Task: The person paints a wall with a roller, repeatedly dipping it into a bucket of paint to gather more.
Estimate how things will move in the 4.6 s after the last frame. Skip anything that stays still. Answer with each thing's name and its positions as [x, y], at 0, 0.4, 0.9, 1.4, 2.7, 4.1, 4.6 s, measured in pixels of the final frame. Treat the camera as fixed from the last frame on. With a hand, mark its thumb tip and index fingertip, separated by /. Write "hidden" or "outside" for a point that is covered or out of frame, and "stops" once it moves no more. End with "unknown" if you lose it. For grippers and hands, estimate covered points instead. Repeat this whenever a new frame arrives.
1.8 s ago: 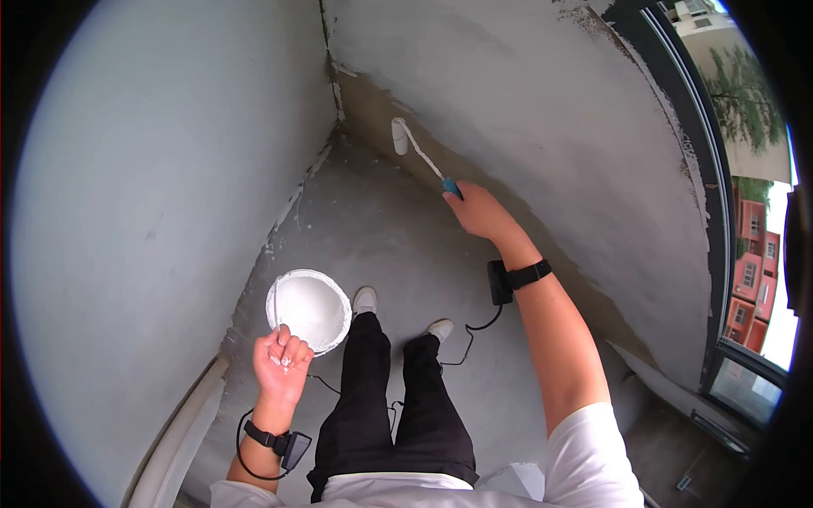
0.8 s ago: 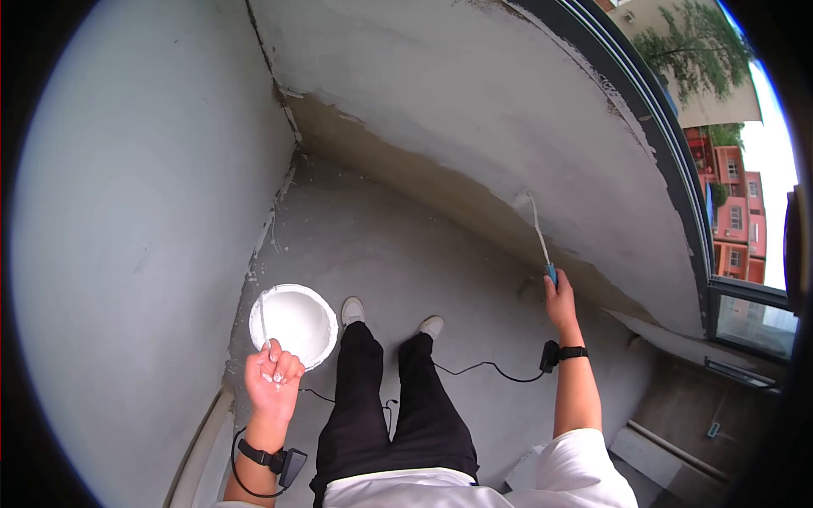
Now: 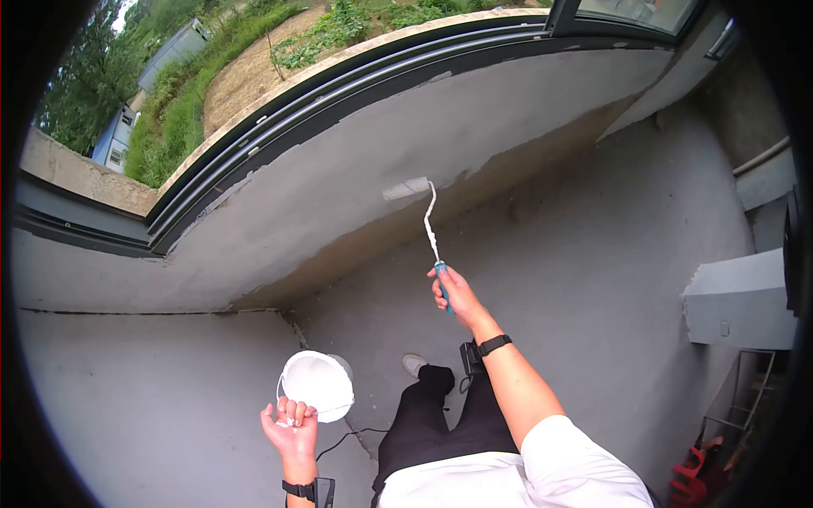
white paint bucket: [318, 385] [353, 358] [357, 339] [349, 335] [401, 302] [343, 390] [333, 464]
paint roller with blue handle: [429, 231] [417, 205] [404, 241] [426, 200] [479, 150] [629, 382] [530, 405]
left hand: [270, 402]/[281, 415] [304, 378]/[316, 389] [312, 352]/[323, 358] [295, 353]/[308, 365] [337, 312]/[352, 329] [307, 351]/[311, 381] [331, 426]/[334, 449]
right hand: [444, 266]/[435, 275] [442, 235]/[445, 244] [418, 263]/[421, 271] [448, 232]/[455, 241] [502, 177]/[506, 186] [626, 427]/[617, 448] [535, 462]/[547, 458]

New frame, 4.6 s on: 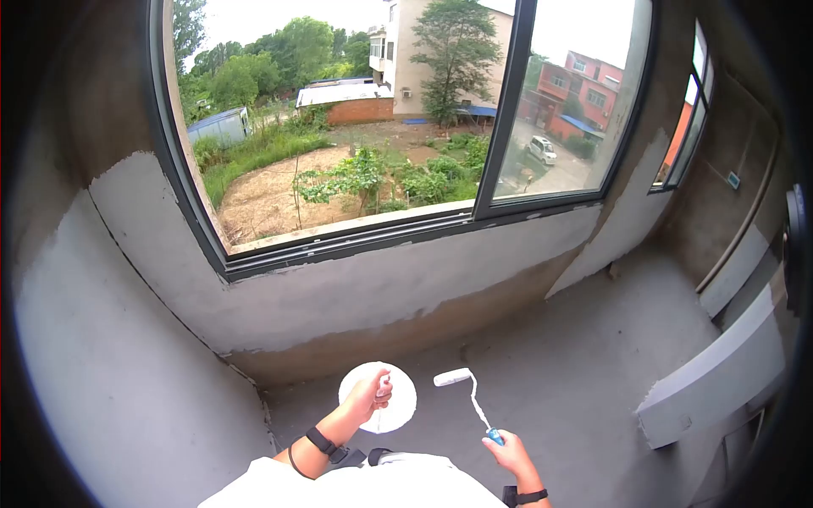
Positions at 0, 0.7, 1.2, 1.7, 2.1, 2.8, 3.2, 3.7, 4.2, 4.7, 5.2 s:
white paint bucket: [379, 396] [542, 419] [607, 372] [627, 304] [643, 275] [630, 229] [622, 216] [622, 211] [631, 209] [639, 217] [642, 217]
paint roller with blue handle: [476, 403] [570, 413] [612, 390] [630, 332] [645, 292] [634, 244] [620, 227] [626, 224] [629, 226] [640, 230] [641, 231]
left hand: [387, 370]/[384, 384] [535, 377]/[533, 396] [605, 347]/[604, 357] [625, 296]/[624, 301] [635, 261]/[638, 266] [624, 222]/[626, 228] [614, 207]/[617, 213] [613, 200]/[616, 205] [623, 197]/[626, 202] [633, 199]/[635, 205] [636, 202]/[637, 207]
right hand: [483, 441]/[491, 444] [594, 438]/[593, 429] [633, 406]/[632, 402] [645, 347]/[644, 346] [656, 302]/[655, 304] [644, 251]/[646, 252] [630, 235]/[632, 236] [639, 232]/[640, 232] [643, 237]/[640, 235] [650, 240]/[646, 237] [651, 243]/[648, 237]

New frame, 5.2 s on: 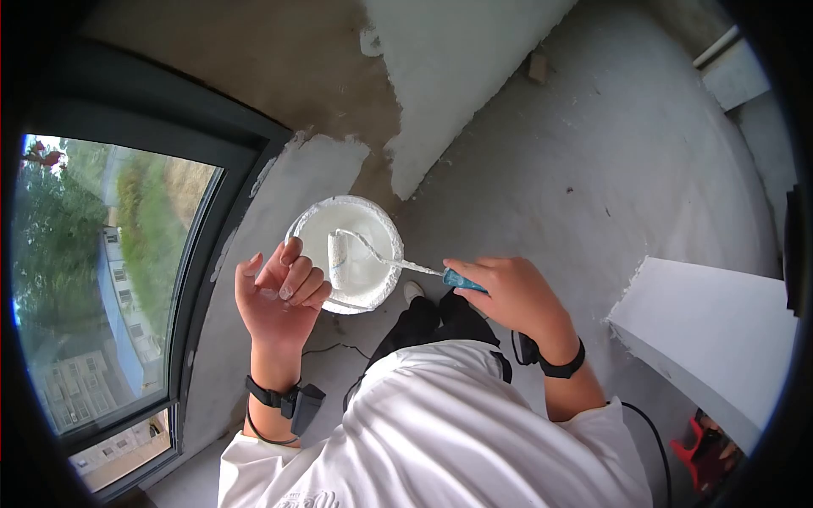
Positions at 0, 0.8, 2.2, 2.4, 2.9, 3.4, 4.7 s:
white paint bucket: [346, 254] [353, 264] [384, 269] [386, 270] [374, 282] [329, 323] [252, 357]
paint roller with blue handle: [398, 263] [409, 266] [439, 272] [436, 275] [424, 284] [393, 318] [330, 355]
left hand: [258, 251]/[282, 264] [257, 255]/[286, 265] [285, 258]/[315, 271] [291, 257]/[319, 270] [284, 268]/[307, 283] [256, 297]/[276, 314] [223, 332]/[232, 344]
right hand: [462, 293]/[448, 263] [482, 306]/[474, 275] [500, 317]/[494, 287] [499, 316]/[495, 287] [486, 324]/[482, 297] [444, 362]/[445, 336] [371, 397]/[371, 375]

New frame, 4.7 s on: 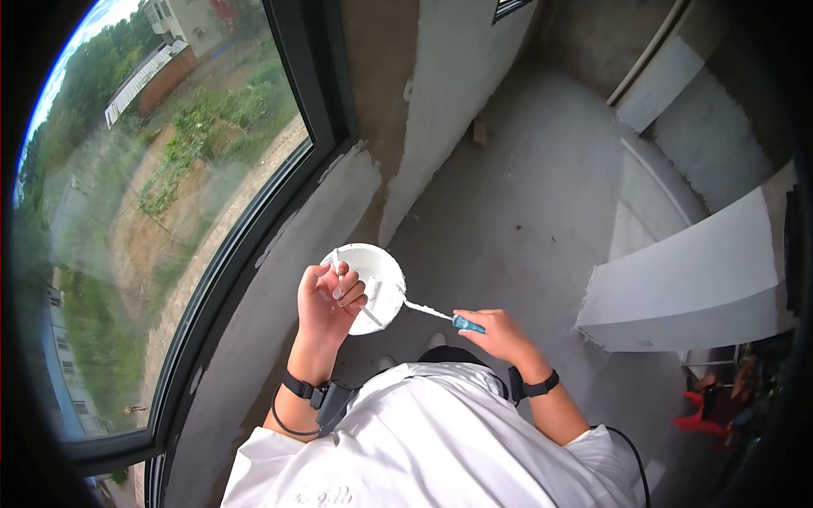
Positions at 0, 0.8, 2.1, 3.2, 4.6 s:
white paint bucket: [362, 288] [400, 259] [372, 292] [371, 303] [367, 308]
paint roller with blue handle: [414, 306] [461, 237] [389, 213] [384, 223] [380, 229]
left hand: [326, 265]/[339, 275] [356, 252]/[368, 261] [342, 298]/[348, 304] [339, 306]/[346, 315] [337, 313]/[342, 323]
right hand: [462, 334]/[458, 312] [490, 271]/[489, 272] [394, 234]/[391, 243] [390, 244]/[390, 256] [387, 251]/[389, 264]

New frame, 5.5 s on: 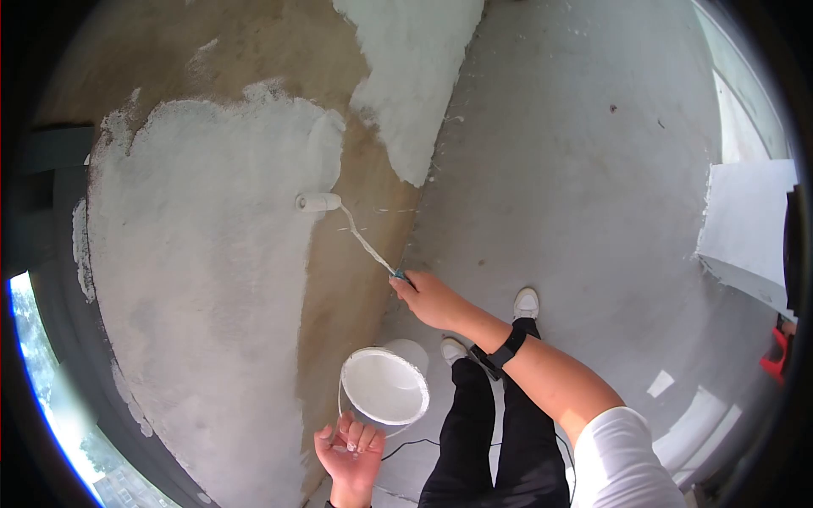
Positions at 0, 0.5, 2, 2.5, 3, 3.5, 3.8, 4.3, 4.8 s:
white paint bucket: [385, 384] [387, 390] [345, 454] [338, 449] [345, 449] [350, 446] [351, 440] [354, 438] [351, 445]
paint roller with blue handle: [357, 234] [358, 232] [335, 326] [340, 351] [332, 351] [352, 303] [342, 324] [337, 334] [333, 343]
left hand: [326, 426]/[341, 436] [326, 441]/[343, 450] [304, 483]/[317, 489] [299, 477]/[311, 484] [304, 475]/[315, 482] [308, 476]/[321, 483] stops
right hand: [393, 276]/[405, 293] [390, 278]/[403, 291] [358, 365]/[367, 379] [367, 371]/[366, 389] [351, 368]/[353, 390] [380, 340]/[387, 354] [375, 358]/[386, 364] [370, 366]/[382, 369] [365, 380]/[377, 382]

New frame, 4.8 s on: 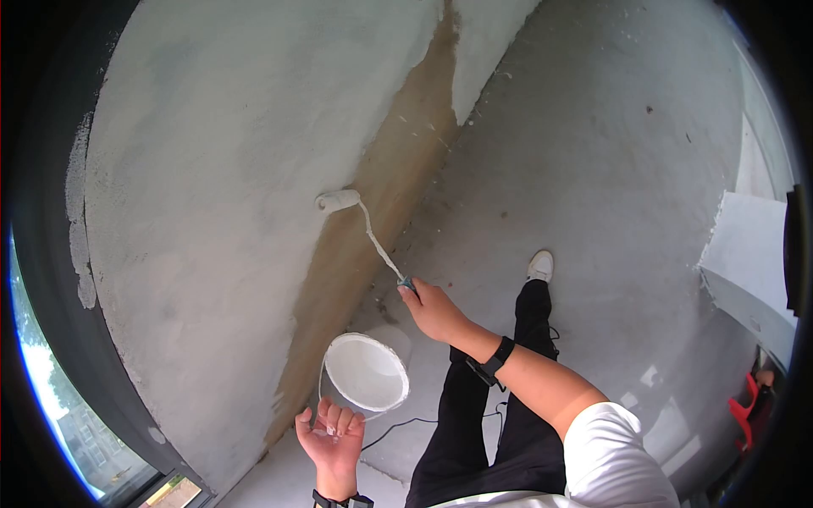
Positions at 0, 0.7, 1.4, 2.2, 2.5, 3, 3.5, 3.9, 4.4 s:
white paint bucket: [367, 370] [358, 395] [376, 372] [428, 284] [425, 286] [412, 306] [391, 330] [372, 358] [355, 378]
paint roller with blue handle: [371, 234] [375, 271] [492, 148] [449, 113] [444, 108] [459, 84] [423, 151] [430, 131] [418, 131]
left hand: [306, 408]/[321, 418] [304, 427]/[318, 438] [307, 407]/[323, 424] [340, 339]/[363, 359] [335, 339]/[358, 365] [331, 358]/[354, 380] [317, 380]/[337, 399] [305, 403]/[323, 420] [299, 417]/[314, 433]
right hand: [403, 283]/[412, 292] [407, 317]/[414, 331] [504, 180]/[505, 206] [476, 160]/[486, 179] [461, 152]/[463, 172] [472, 126]/[477, 150] [453, 196]/[466, 216] [441, 161]/[449, 189] [430, 154]/[433, 182]

